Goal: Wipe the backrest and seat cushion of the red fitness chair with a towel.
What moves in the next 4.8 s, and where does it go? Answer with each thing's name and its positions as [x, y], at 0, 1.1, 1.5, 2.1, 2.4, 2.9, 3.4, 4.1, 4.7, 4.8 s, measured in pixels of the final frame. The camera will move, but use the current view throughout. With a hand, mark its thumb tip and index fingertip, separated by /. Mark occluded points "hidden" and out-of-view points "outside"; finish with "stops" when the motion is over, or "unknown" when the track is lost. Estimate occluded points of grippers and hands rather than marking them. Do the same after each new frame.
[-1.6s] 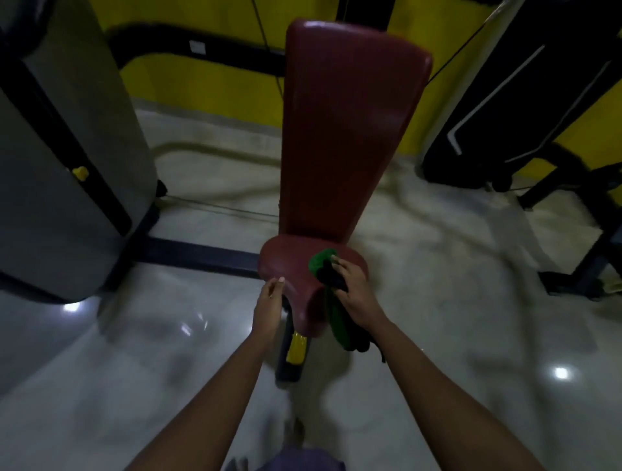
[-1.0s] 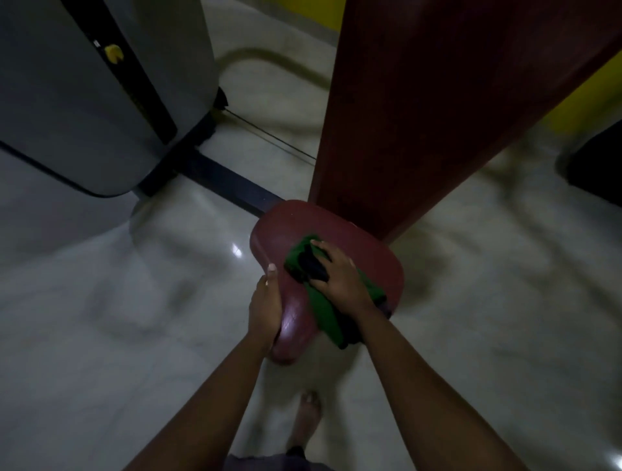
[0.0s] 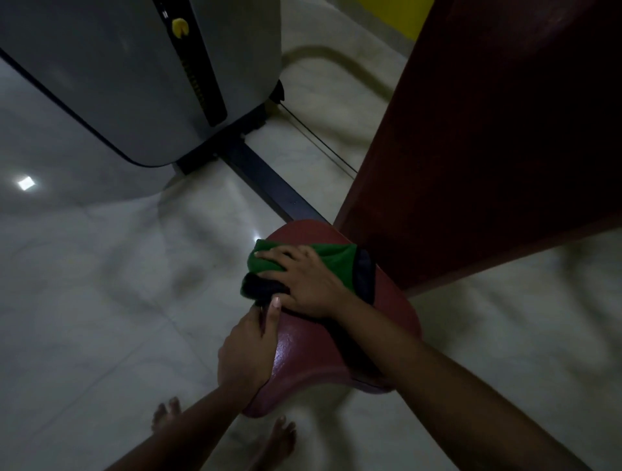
green and black towel: [313, 275] [376, 284] [405, 351] [339, 374] [325, 376] [294, 372] [291, 279] [320, 253] [330, 338] [321, 355]
left hand: [276, 299]/[278, 301] [284, 303]/[276, 294] [286, 305]/[276, 301] [283, 307]/[275, 303] [270, 309]/[277, 300] [237, 293]/[262, 308] [233, 297]/[256, 312] [245, 300]/[262, 327] [231, 305]/[265, 335] [224, 317]/[254, 340]
right hand: [268, 289]/[257, 266] [353, 247]/[362, 226] [414, 314]/[416, 314] [338, 353]/[370, 385] [344, 361]/[371, 382] [265, 369]/[290, 324] [248, 305]/[250, 282] [286, 253]/[286, 218] [285, 332]/[304, 298] [268, 351]/[289, 311]

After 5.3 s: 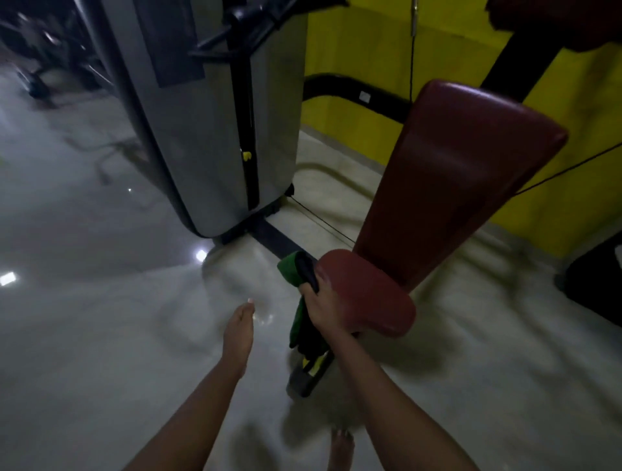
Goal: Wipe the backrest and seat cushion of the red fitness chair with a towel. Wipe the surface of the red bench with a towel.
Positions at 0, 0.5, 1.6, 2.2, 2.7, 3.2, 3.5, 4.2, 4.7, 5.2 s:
green and black towel: [304, 299] [114, 255] outside outside outside outside outside outside outside outside
left hand: [249, 299]/[257, 302] [23, 259]/[33, 255] outside outside outside outside outside outside stops
right hand: [305, 287]/[304, 282] [103, 229]/[100, 230] outside outside outside outside outside outside outside outside

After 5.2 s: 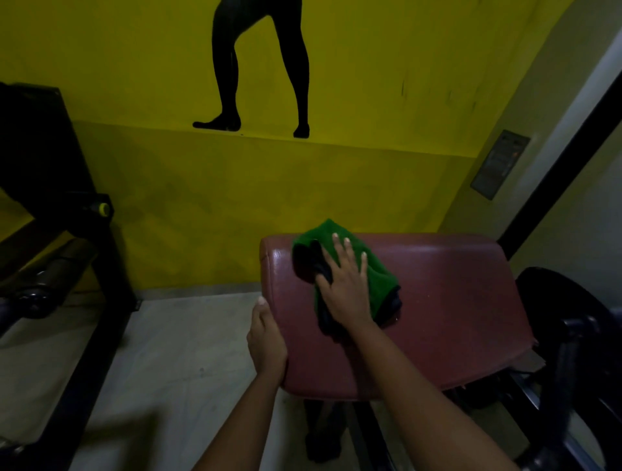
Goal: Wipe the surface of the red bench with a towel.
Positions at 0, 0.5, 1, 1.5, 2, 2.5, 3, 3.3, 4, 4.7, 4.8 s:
green and black towel: [345, 279] [340, 327] [389, 277] [415, 299] [443, 334] [419, 307] [473, 299] [474, 340] [493, 276] [513, 337] [512, 350]
left hand: [257, 300]/[271, 298] [312, 331]/[283, 299] [336, 317]/[322, 284] [338, 321]/[322, 287] [383, 322]/[366, 294] [392, 320]/[376, 292] [406, 325]/[385, 292] [455, 325]/[437, 290] [457, 318]/[445, 284] stops
right hand: [320, 271]/[326, 237] [304, 326]/[319, 285] [359, 260]/[366, 234] [393, 284]/[402, 264] [424, 324]/[426, 294] [395, 296]/[390, 266] [460, 276]/[472, 261] [460, 330]/[460, 301] [477, 257]/[469, 237] [510, 314]/[522, 305] [515, 327]/[531, 324]

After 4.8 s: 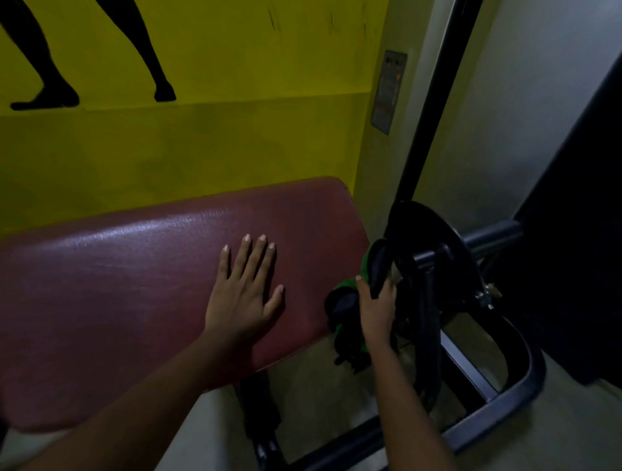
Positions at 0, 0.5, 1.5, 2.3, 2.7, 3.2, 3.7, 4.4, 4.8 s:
green and black towel: [361, 301] [292, 341] [134, 462] [236, 425] [178, 410] [106, 429] outside outside outside
left hand: [280, 285]/[267, 246] [213, 324]/[218, 286] [72, 434]/[104, 381] [190, 415]/[231, 371] [124, 393]/[154, 371] [56, 409]/[106, 390] outside/[24, 306] outside/[20, 336] outside
right hand: [358, 275]/[383, 266] [289, 322]/[327, 330] [124, 456]/[165, 408] [212, 330]/[191, 304] [216, 327]/[193, 298] [172, 328]/[162, 291] [75, 304]/[80, 261] [75, 308]/[78, 264] [58, 340]/[67, 300]

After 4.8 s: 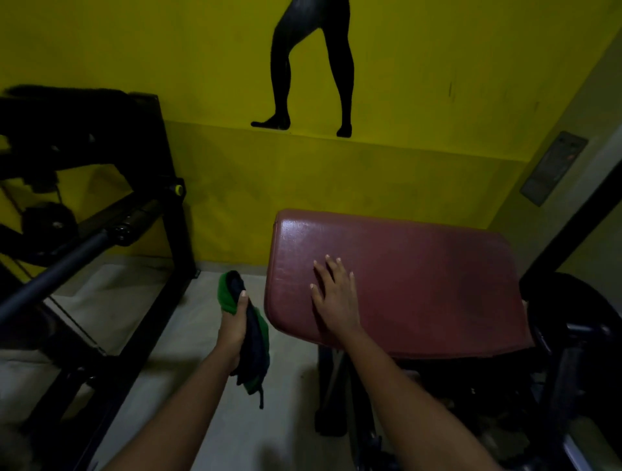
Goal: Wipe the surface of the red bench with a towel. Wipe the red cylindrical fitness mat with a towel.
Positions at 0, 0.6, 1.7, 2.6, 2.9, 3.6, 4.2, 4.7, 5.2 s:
green and black towel: [245, 330] [188, 310] [282, 183] [377, 189] [400, 198] [407, 215] [398, 220] [395, 223] [329, 211]
left hand: [247, 289]/[245, 301] [185, 262]/[214, 272] [258, 158]/[260, 162] [381, 165]/[389, 168] [411, 173]/[422, 178] [436, 194]/[449, 200] [422, 221]/[435, 235] [420, 219]/[433, 231] [378, 212]/[388, 225]
right hand: [312, 281]/[316, 260] [176, 277]/[201, 271] [290, 170]/[297, 173] [388, 180]/[396, 187] [412, 190]/[420, 199] [409, 208]/[406, 217] [421, 221]/[416, 218] [413, 226]/[407, 221] [345, 205]/[329, 212]

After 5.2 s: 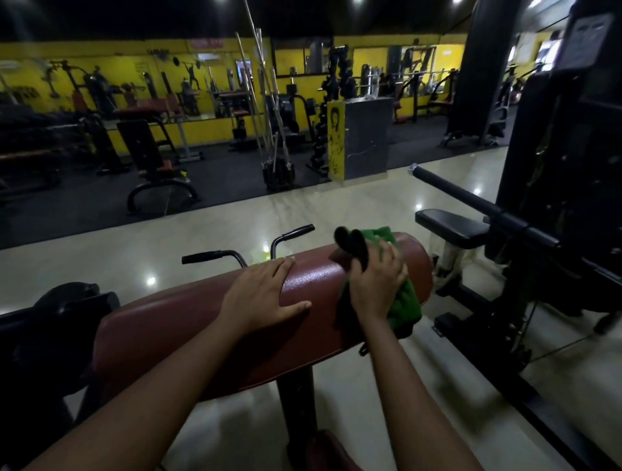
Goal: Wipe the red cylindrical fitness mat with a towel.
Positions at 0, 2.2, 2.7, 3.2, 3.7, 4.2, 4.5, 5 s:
green and black towel: [379, 280] [335, 377] [311, 436] [262, 334] [256, 323] [125, 350] [104, 367] [222, 404]
left hand: [311, 301]/[291, 256] [327, 311]/[316, 268] [284, 374]/[293, 362] [293, 294]/[238, 303] [282, 283]/[240, 279] [154, 305]/[103, 308] [92, 322]/[71, 355] [172, 382]/[188, 376]
right hand: [355, 261]/[364, 244] [329, 361]/[353, 353] [277, 413]/[255, 367] [296, 293]/[280, 274] [297, 298]/[283, 280] [229, 320]/[206, 298] stops

